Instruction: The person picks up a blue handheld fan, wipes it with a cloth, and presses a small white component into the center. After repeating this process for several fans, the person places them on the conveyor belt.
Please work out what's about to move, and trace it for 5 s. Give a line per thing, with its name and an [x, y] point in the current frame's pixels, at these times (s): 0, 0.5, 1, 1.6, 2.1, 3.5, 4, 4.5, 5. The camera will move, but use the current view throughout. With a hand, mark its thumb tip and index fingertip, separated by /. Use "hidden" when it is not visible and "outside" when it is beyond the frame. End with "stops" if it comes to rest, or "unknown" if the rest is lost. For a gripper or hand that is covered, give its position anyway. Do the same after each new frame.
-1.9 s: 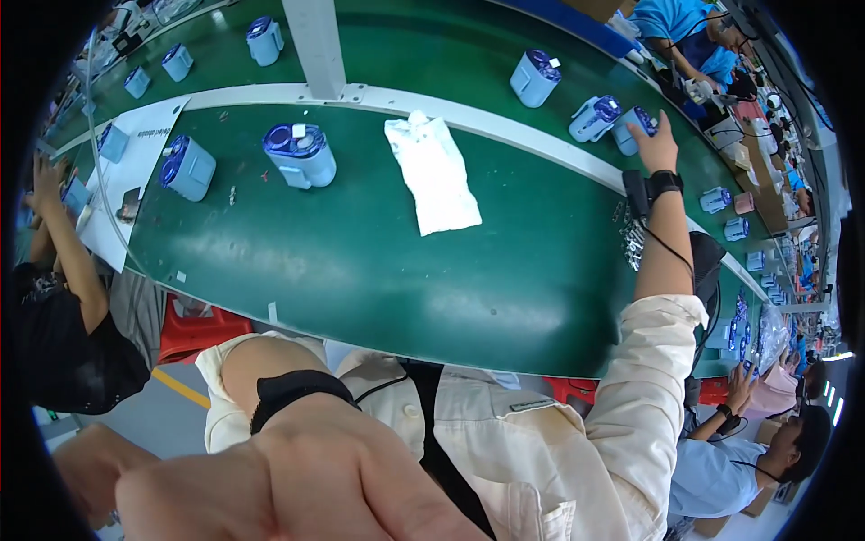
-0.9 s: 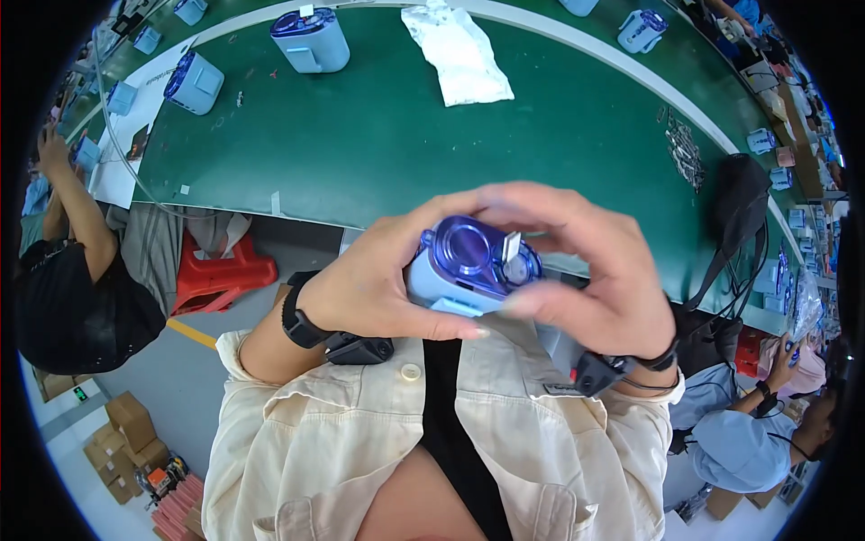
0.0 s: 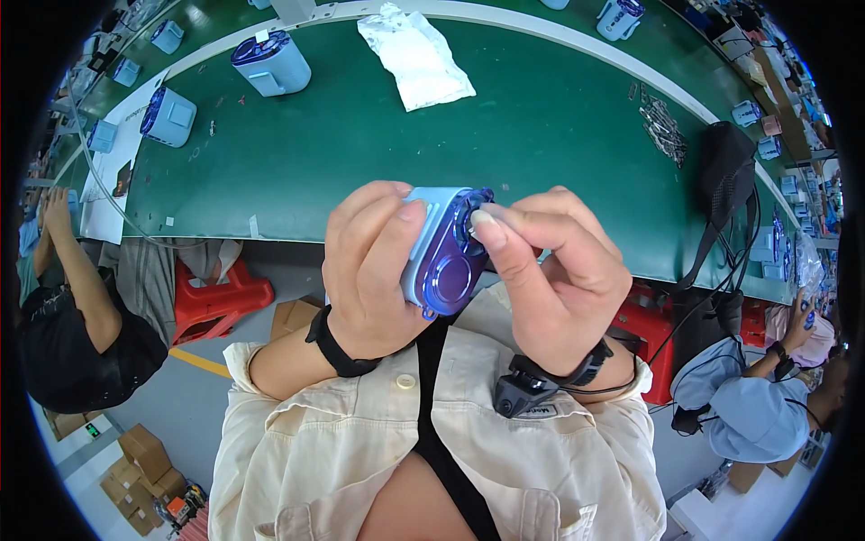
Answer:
blue handheld fan: [446, 248] [426, 254] [464, 247] [456, 288] [463, 286] [495, 74] outside stops
blue handheld fan: [556, 3] [556, 3] [556, 3] [556, 3] [556, 3] [556, 3] [556, 3] [620, 33] [459, 261]
left hand: [446, 241]/[418, 200] [464, 255]/[385, 233] [492, 265]/[427, 223] [486, 308]/[460, 230] [487, 295]/[469, 233] [497, 218]/[381, 79] [455, 174]/[360, 76] [460, 190]/[394, 83] [471, 328]/[479, 159]
right hand: [483, 230]/[487, 218] [458, 269]/[462, 219] [494, 230]/[446, 157] [496, 303]/[456, 221] [474, 315]/[417, 221] [482, 99]/[499, 21] outside [615, 56]/outside [525, 266]/[512, 198]

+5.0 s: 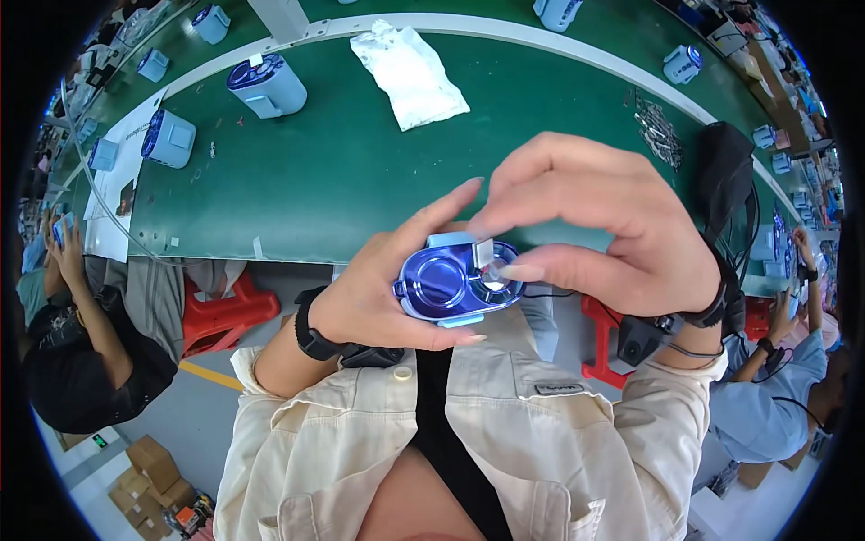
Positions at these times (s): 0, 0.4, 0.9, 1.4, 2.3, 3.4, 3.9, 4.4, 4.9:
blue handheld fan: [457, 280] [451, 272] [440, 255] [432, 264] [425, 249] [438, 265] [439, 269] [451, 266] [443, 261]
left hand: [468, 346]/[472, 181] [476, 299]/[425, 168] [464, 244]/[375, 162] [465, 260]/[371, 175] [454, 237]/[355, 166] [474, 269]/[397, 160] [482, 285]/[413, 166] [477, 270]/[413, 170] [463, 255]/[393, 183]
right hand: [516, 290]/[501, 227] [482, 251]/[497, 240] [477, 225]/[486, 214] [483, 261]/[470, 228] [459, 252]/[461, 213] [454, 245]/[418, 198] [469, 250]/[419, 217] [468, 243]/[419, 201] [452, 241]/[423, 169]

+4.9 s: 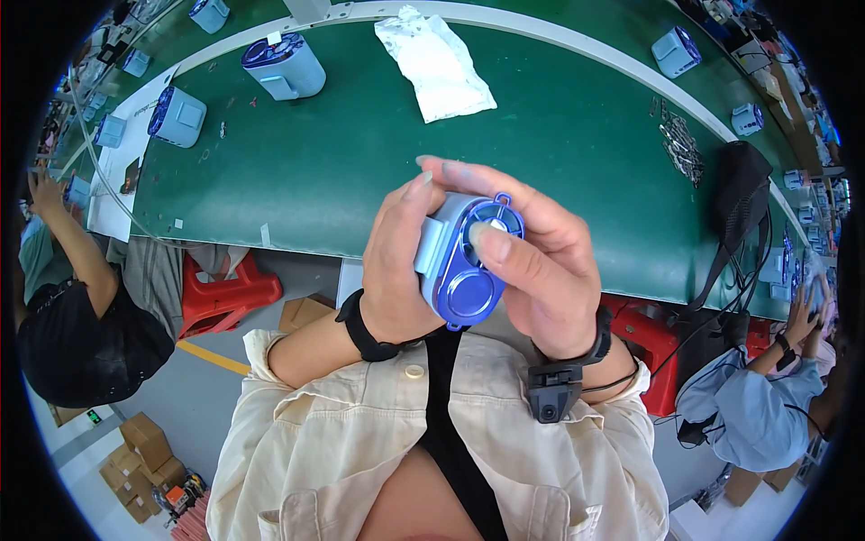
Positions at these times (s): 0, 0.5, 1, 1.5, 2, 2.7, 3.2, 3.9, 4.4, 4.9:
blue handheld fan: [465, 258] [468, 273] [473, 260] [465, 250] [461, 247] [447, 237] [447, 251] [452, 223] [671, 17] [669, 38]
left hand: [485, 254]/[423, 174] [500, 270]/[422, 177] [497, 257]/[419, 158] [492, 257]/[386, 145] [489, 250]/[399, 150] [494, 251]/[401, 140] [501, 267]/[401, 152] [491, 237]/[386, 139] [470, 197]/[350, 92] [462, 202]/[359, 98]
right hand: [483, 242]/[457, 163] [482, 261]/[439, 179] [492, 239]/[449, 169] [527, 245]/[535, 194] [517, 249]/[513, 217] [544, 232]/[541, 190] [479, 240]/[446, 149] [450, 285]/[464, 134] [647, 20]/[679, 14] outside

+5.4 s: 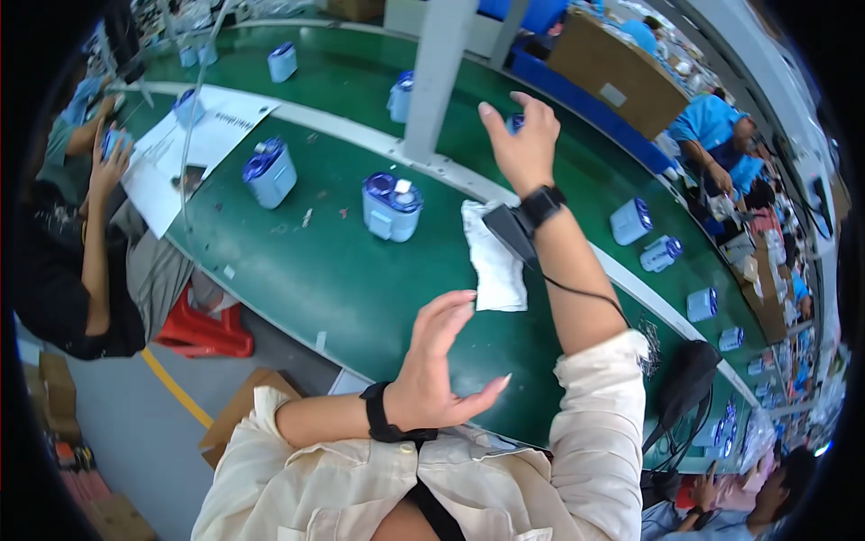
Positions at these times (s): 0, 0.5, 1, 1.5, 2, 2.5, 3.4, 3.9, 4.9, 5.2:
blue handheld fan: [391, 207] [413, 310] [451, 388] [473, 419] [471, 419] [475, 420] [474, 401] [473, 420] [475, 397] [476, 391]
left hand: [494, 375]/[471, 302] [417, 351]/[342, 251] [470, 403]/[450, 322] [487, 447]/[487, 352] [486, 455]/[487, 352] [485, 444]/[494, 352] [493, 440]/[500, 334] [492, 453]/[501, 353] [497, 443]/[507, 330] [494, 439]/[502, 319]
right hand: [478, 121]/[519, 92] [434, 323]/[407, 259] [483, 421]/[504, 392] [507, 414]/[509, 404] [510, 410]/[513, 399] [511, 432]/[523, 416] [515, 417]/[514, 398] [506, 411]/[510, 372] [520, 399]/[485, 358] [506, 393]/[482, 346]

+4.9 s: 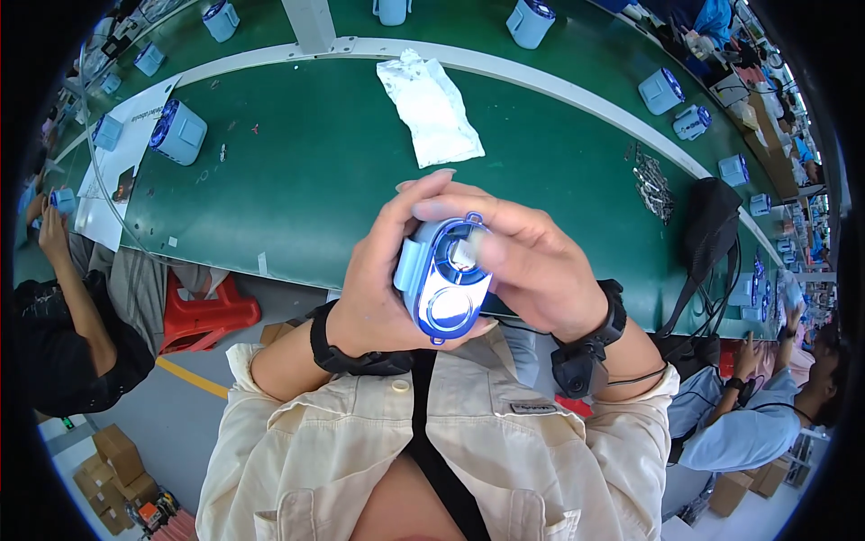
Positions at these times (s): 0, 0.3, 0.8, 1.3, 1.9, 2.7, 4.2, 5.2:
blue handheld fan: [443, 276] [446, 270] [484, 22] [511, 28] [536, 32] stops
blue handheld fan: [177, 131] [177, 131] [177, 131] [177, 131] [281, 174] [427, 296] [451, 287] [443, 276]
left hand: [485, 329]/[446, 176] [480, 325]/[437, 165] [411, 239]/[303, 127] [197, 134]/[134, 142] [313, 186]/[242, 145] [464, 300]/[402, 252] [457, 279]/[426, 248] [460, 276]/[424, 235]
right hand: [476, 259]/[421, 216] [458, 256]/[415, 203] outside outside [403, 115]/[381, 70] [464, 320]/[474, 293] [493, 302]/[497, 266] [491, 292]/[487, 266]

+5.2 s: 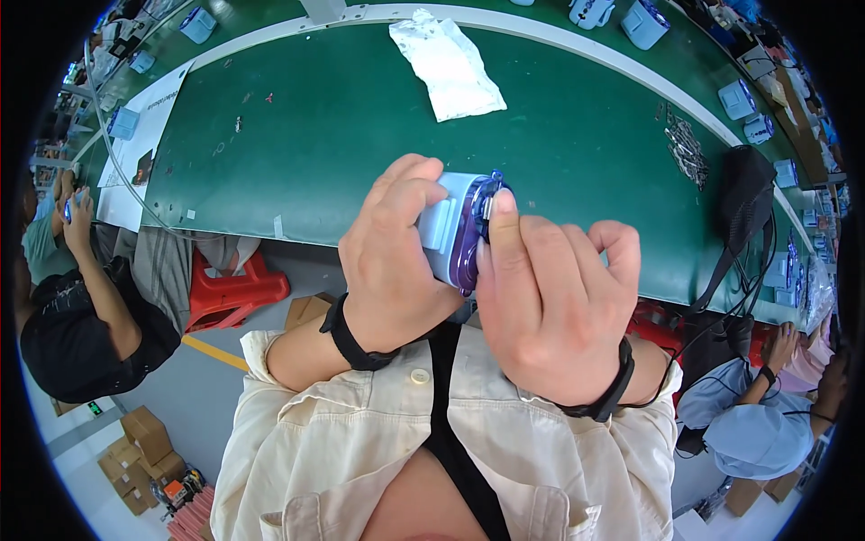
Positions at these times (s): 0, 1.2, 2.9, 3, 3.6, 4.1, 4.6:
blue handheld fan: [457, 230] [454, 259] [448, 249] [447, 247] [422, 220] stops
left hand: [477, 233]/[432, 183] [498, 286]/[419, 204] [487, 257]/[409, 198] [488, 258]/[411, 199] [470, 216]/[363, 179] [465, 209]/[367, 179] [467, 227]/[378, 173]
right hand: [509, 247]/[501, 214] [462, 249]/[426, 193] [460, 224]/[422, 158] [463, 224]/[424, 156] [465, 219]/[470, 186] [462, 208]/[474, 181] [442, 193]/[402, 144]

